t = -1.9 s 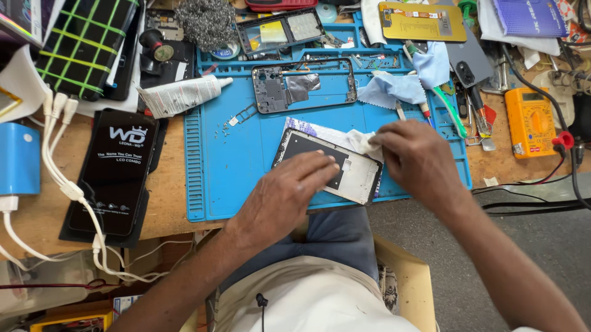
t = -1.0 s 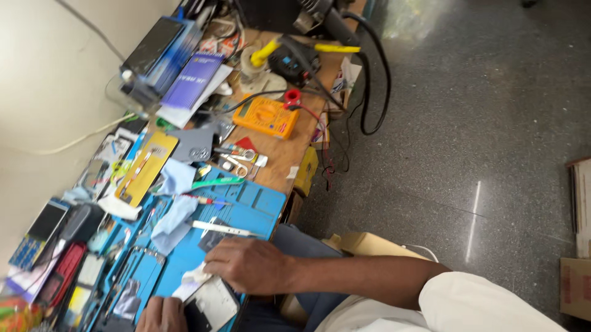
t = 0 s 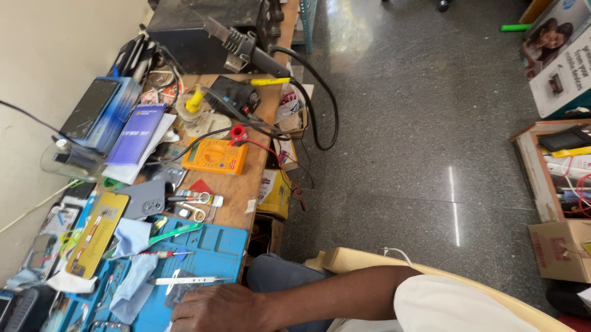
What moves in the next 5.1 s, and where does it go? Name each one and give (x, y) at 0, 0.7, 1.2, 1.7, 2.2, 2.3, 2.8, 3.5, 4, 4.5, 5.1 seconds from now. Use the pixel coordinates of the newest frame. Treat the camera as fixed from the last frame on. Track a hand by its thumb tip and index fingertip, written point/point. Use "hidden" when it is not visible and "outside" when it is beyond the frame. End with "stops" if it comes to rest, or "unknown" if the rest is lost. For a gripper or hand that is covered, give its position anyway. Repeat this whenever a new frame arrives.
white cleaning cloth: (179, 323) (199, 303) (168, 277) stops
metal tweezers: (189, 280) (189, 280) (189, 280) (208, 269) (204, 255) (202, 263) (220, 281) outside stops
left hand: (160, 319)/(157, 321) outside outside outside outside outside outside outside outside stops
right hand: outside/(182, 329) (209, 285)/(192, 288) (219, 243)/(197, 236) (250, 248)/(236, 239) (220, 247)/(188, 244) (228, 257)/(194, 245) (225, 281)/(218, 279) outside stops

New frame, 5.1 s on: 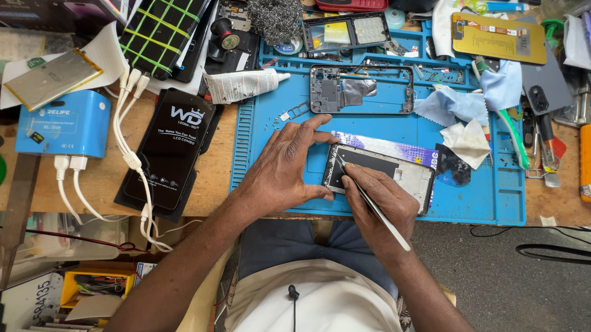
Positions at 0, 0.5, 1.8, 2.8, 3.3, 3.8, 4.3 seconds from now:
metal tweezers: (374, 205) (371, 202) (376, 201) (436, 206) (418, 198) (420, 196) (404, 208)
left hand: (332, 202)/(328, 116) (331, 201)/(326, 118) (328, 203)/(324, 119) (338, 147)/(326, 145) (328, 142)/(322, 140) (294, 183)/(291, 126) (335, 209)/(336, 127)
right hand: (345, 181)/(349, 164) (344, 178)/(346, 161) (349, 172)/(353, 158) (400, 192)/(423, 162) (375, 205)/(402, 162) (378, 208)/(404, 159) (382, 191)/(388, 169)

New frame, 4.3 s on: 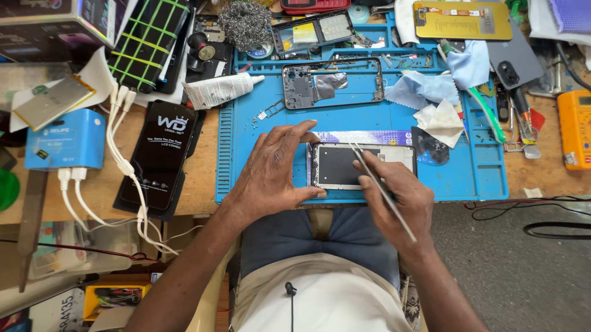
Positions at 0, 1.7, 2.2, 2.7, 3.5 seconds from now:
metal tweezers: (383, 192) (390, 231) (363, 206) (361, 207) (355, 195)
right hand: (364, 178)/(367, 156) (363, 226)/(355, 214) (342, 197)/(337, 188) (340, 196)/(339, 185) (336, 178)/(337, 163)

